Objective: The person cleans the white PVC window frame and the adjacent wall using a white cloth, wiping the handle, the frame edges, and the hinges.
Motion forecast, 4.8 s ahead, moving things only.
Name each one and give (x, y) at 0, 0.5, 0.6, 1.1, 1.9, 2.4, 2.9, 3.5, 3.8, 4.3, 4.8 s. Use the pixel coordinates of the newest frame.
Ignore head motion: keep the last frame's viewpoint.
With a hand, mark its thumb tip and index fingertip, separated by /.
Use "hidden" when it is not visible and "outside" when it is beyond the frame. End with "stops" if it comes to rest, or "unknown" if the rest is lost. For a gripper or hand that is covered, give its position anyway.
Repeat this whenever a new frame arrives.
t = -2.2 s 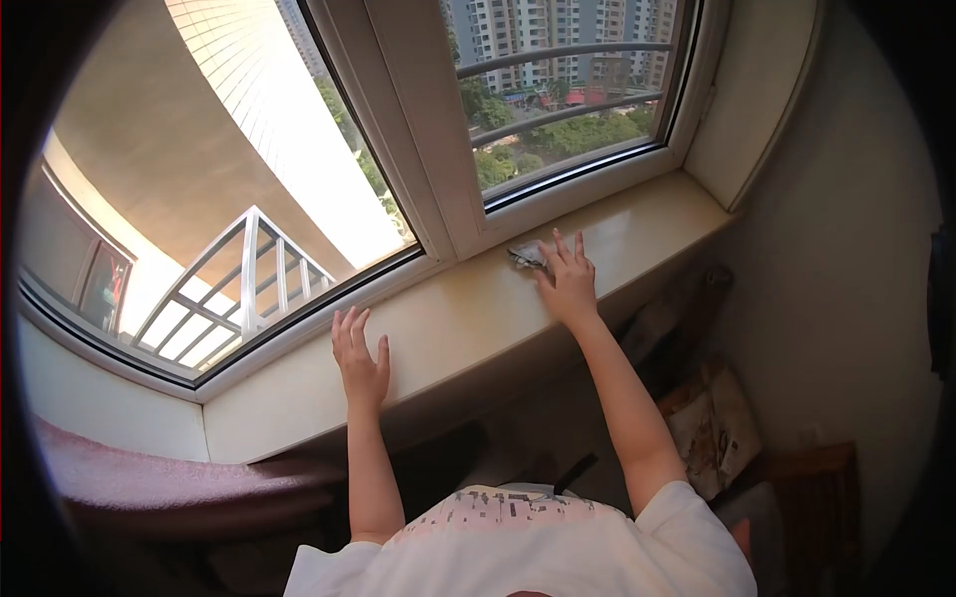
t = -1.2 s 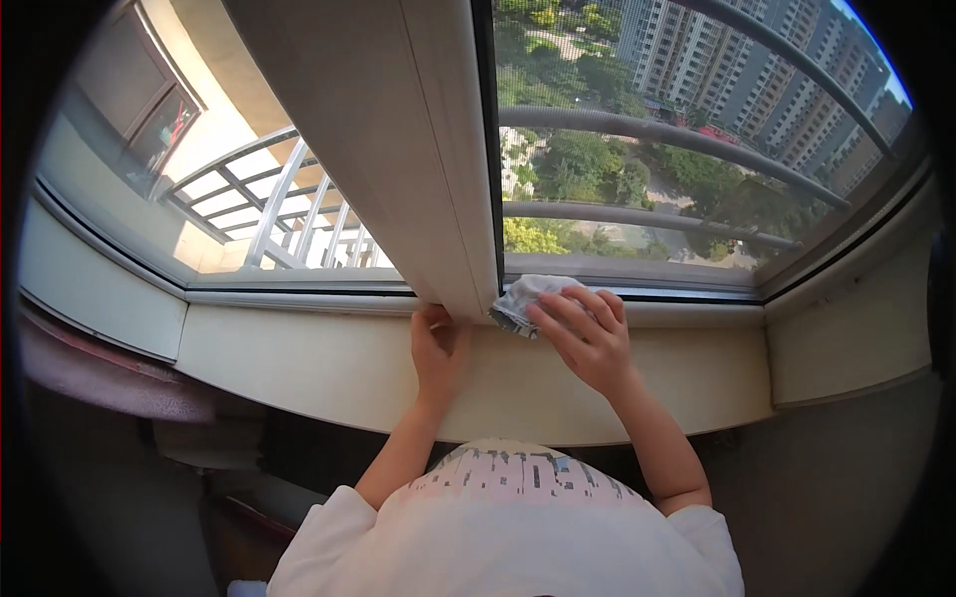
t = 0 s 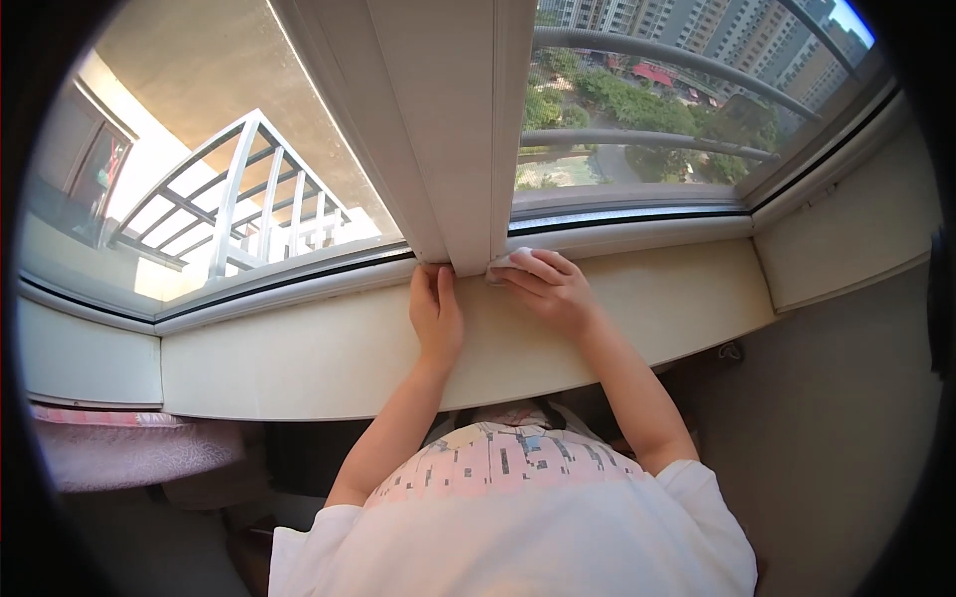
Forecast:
white cleaning cloth: (509, 266) (571, 250) (576, 252) (480, 274) (490, 261) (469, 238) (468, 135) (472, 58) (421, 26) outside outside
left hand: (446, 269)/(450, 270) (443, 261)/(448, 260) (434, 259)/(445, 258) (421, 264)/(450, 266) (426, 262)/(453, 265) (435, 262)/(449, 266) (432, 264)/(444, 271) (427, 261)/(449, 267) (430, 261)/(449, 269) (435, 261)/(446, 266) (523, 118)/(436, 57)
right hand: (520, 289)/(507, 279) (577, 268)/(573, 255) (576, 275)/(571, 261) (498, 293)/(476, 286) (508, 278)/(495, 273) (484, 246)/(463, 242) (482, 171)/(454, 156) (470, 121)/(454, 94) (447, 68)/(422, 43) outside (406, 2)/outside

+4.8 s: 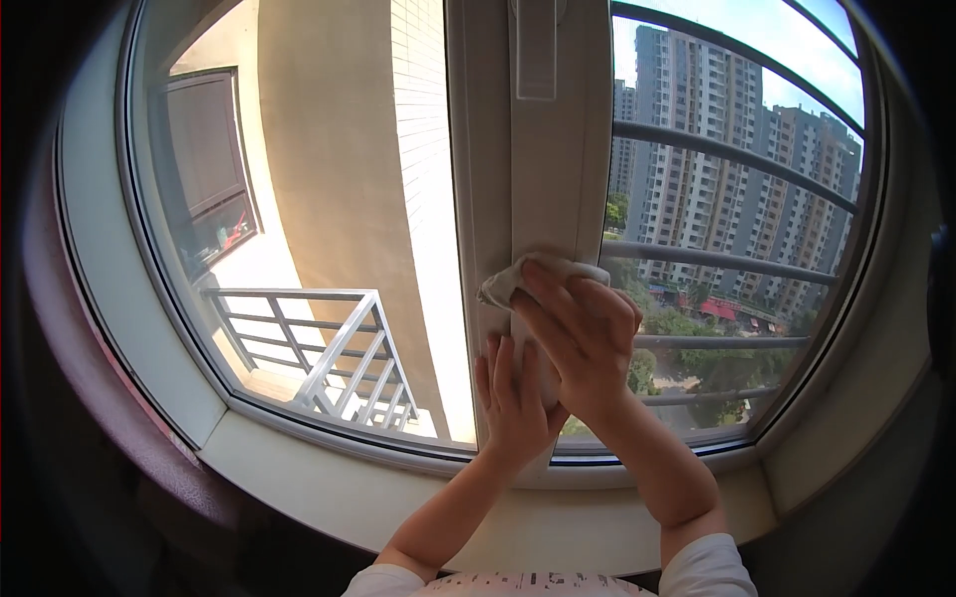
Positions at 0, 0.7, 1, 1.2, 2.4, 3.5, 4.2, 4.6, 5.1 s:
white cleaning cloth: (538, 279) (569, 110) (546, 161) (564, 46) outside outside outside (586, 65) outside
left hand: (573, 387)/(532, 346) (575, 392)/(525, 347) (573, 393)/(524, 347) (571, 390)/(521, 343) (579, 392)/(532, 345) (596, 401)/(572, 358) (584, 375)/(559, 323) (544, 30)/outside outside
right hand: (525, 326)/(519, 302) (571, 138)/(555, 118) (574, 178)/(561, 166) (583, 60)/(567, 49) outside (656, 55)/outside (653, 36)/outside (594, 151)/(539, 101) outside

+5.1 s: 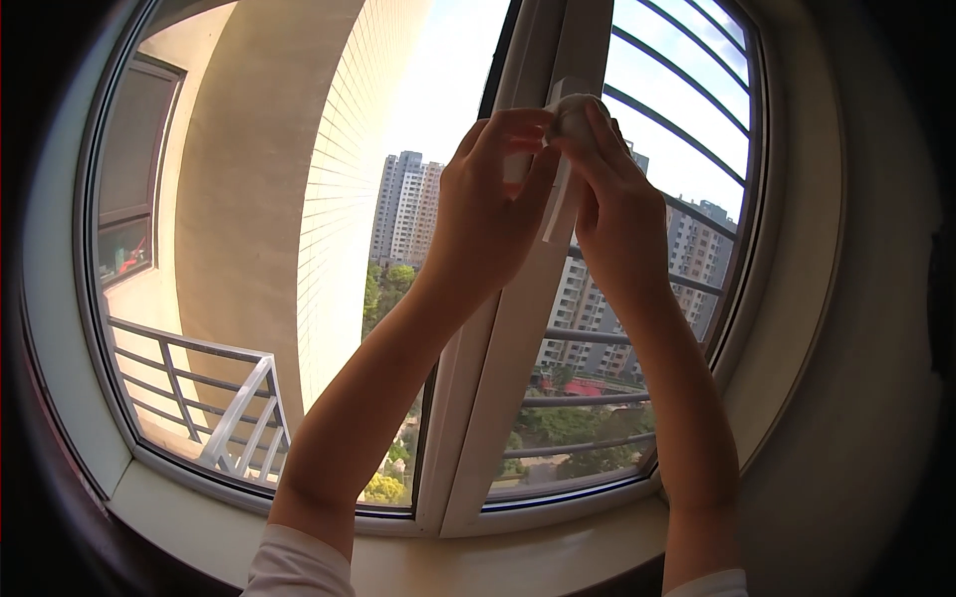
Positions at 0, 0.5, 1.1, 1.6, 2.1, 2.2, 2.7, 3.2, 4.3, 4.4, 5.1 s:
white cleaning cloth: (571, 118) (569, 258) (528, 175) (542, 113) (536, 183) (536, 187) (563, 165) (554, 140) (480, 256) (477, 276) (540, 213)
left hand: (549, 150)/(541, 116) (554, 225)/(552, 202) (539, 172)/(531, 150) (535, 122)/(542, 86) (535, 189)/(554, 162) (536, 195)/(555, 168) (557, 202)/(568, 181) (546, 178)/(563, 157) (494, 271)/(513, 244) (496, 295)/(512, 264) (494, 368)/(447, 315)
right hand: (581, 168)/(559, 133) (567, 284)/(613, 228) (576, 243)/(609, 193) (560, 239)/(593, 186) (553, 246)/(589, 193) (564, 241)/(596, 193) (579, 268)/(595, 230) (629, 309)/(639, 279) (600, 384)/(601, 365) (593, 385)/(597, 362) (532, 248)/(539, 215)

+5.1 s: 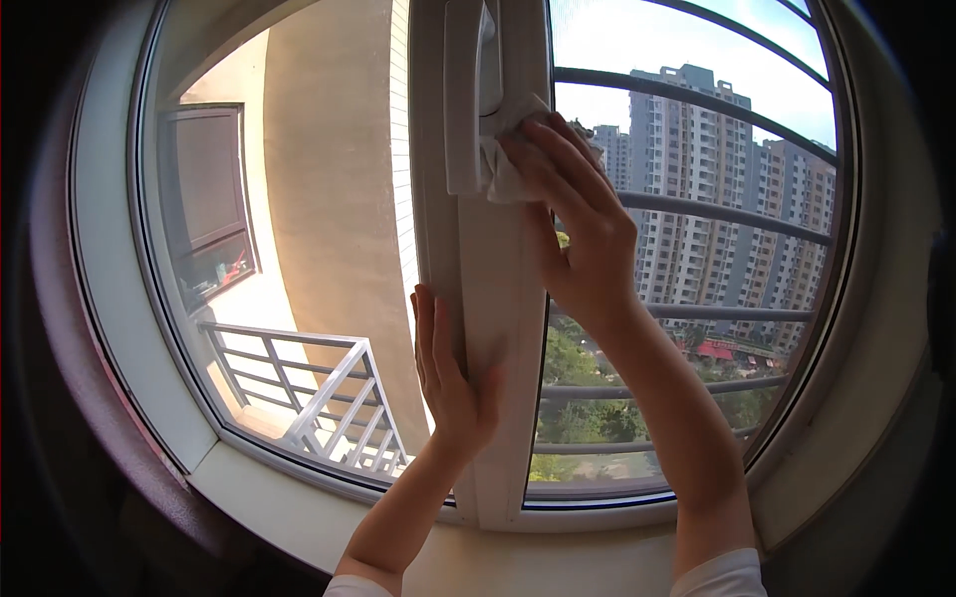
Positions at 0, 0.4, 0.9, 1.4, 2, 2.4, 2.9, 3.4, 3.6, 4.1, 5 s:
white cleaning cloth: (515, 151) (531, 24) (522, 9) (502, 256) (503, 210) (490, 381) (497, 402) (492, 413) (491, 403) (494, 481) (535, 492)
left hand: (508, 356)/(441, 296) (481, 375)/(447, 306) (469, 369)/(440, 312) (454, 389)/(425, 335) (443, 401)/(430, 352) (432, 420)/(425, 388) (435, 456)/(436, 441) (434, 456)/(433, 437) (437, 453)/(429, 433) (436, 454)/(428, 436) (442, 463)/(433, 443)
right hand: (524, 199)/(507, 154) (561, 49)/(546, 23) (541, 30)/outside (468, 300)/(447, 276) (478, 262)/(450, 233) (483, 403)/(468, 389) (481, 426)/(461, 406) (484, 439)/(467, 424) (486, 434)/(464, 421) (497, 504)/(481, 492) (541, 520)/(528, 503)

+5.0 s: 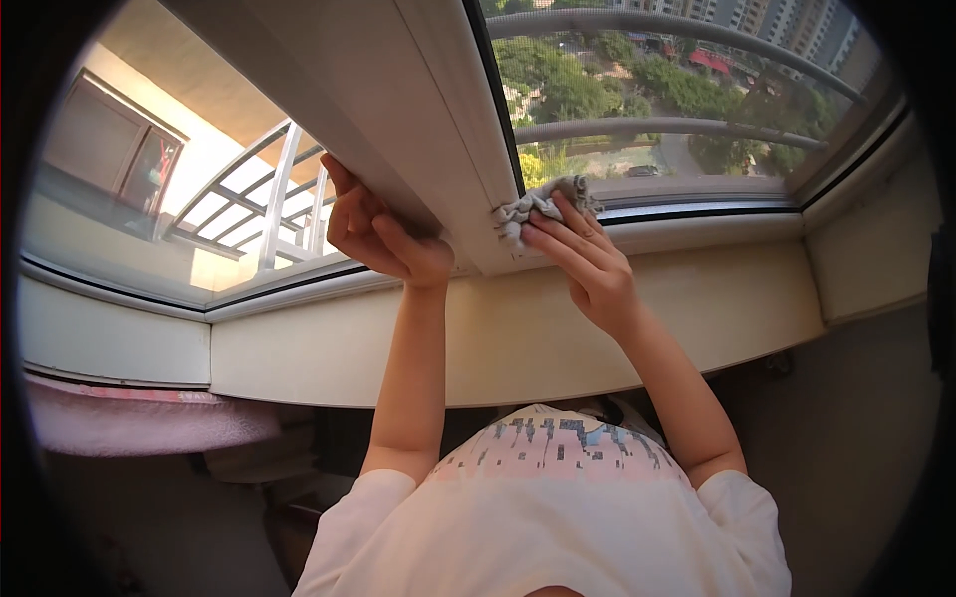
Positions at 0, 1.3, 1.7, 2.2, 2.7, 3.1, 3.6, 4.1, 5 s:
white cleaning cloth: (541, 212) (624, 225) (650, 221) (739, 215) (797, 226) (819, 208) (803, 214) (784, 221) (838, 143)
left hand: (374, 214)/(351, 190) (510, 254)/(488, 230) (518, 252)/(496, 227) (569, 254)/(575, 216) (651, 243)/(676, 221) (711, 249)/(728, 230) (698, 249)/(708, 237) (703, 254)/(710, 246) (701, 252)/(702, 249)
right hand: (559, 253)/(534, 231) (646, 251)/(631, 229) (644, 249)/(648, 222) (727, 237)/(737, 214) (787, 232)/(793, 229) (804, 215)/(820, 205) (786, 217)/(791, 205) (780, 218)/(805, 233) (811, 149)/(852, 137)

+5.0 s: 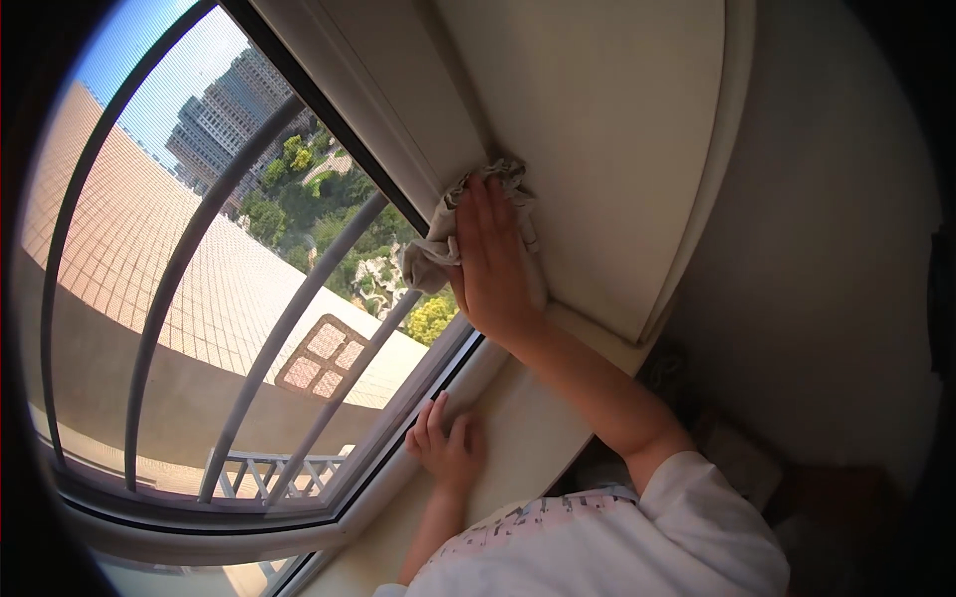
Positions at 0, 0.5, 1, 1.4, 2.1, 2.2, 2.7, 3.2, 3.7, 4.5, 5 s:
white cleaning cloth: (463, 224) (439, 195) (422, 162) (337, 31) outside (342, 43) hidden hidden outside outside (476, 236)
left hand: (469, 421)/(468, 419) (464, 428)/(462, 424) (465, 422)/(463, 421) (472, 405)/(467, 394) (507, 307)/(458, 279) (512, 310)/(463, 281) (511, 298)/(468, 273) (515, 301)/(474, 272) (518, 301)/(475, 276) (511, 307)/(472, 278) (495, 393)/(480, 363)
right hand: (451, 265)/(461, 203) (428, 249)/(435, 174) (406, 215)/(428, 123) (323, 84)/outside (281, 32)/outside (320, 84)/outside unknown

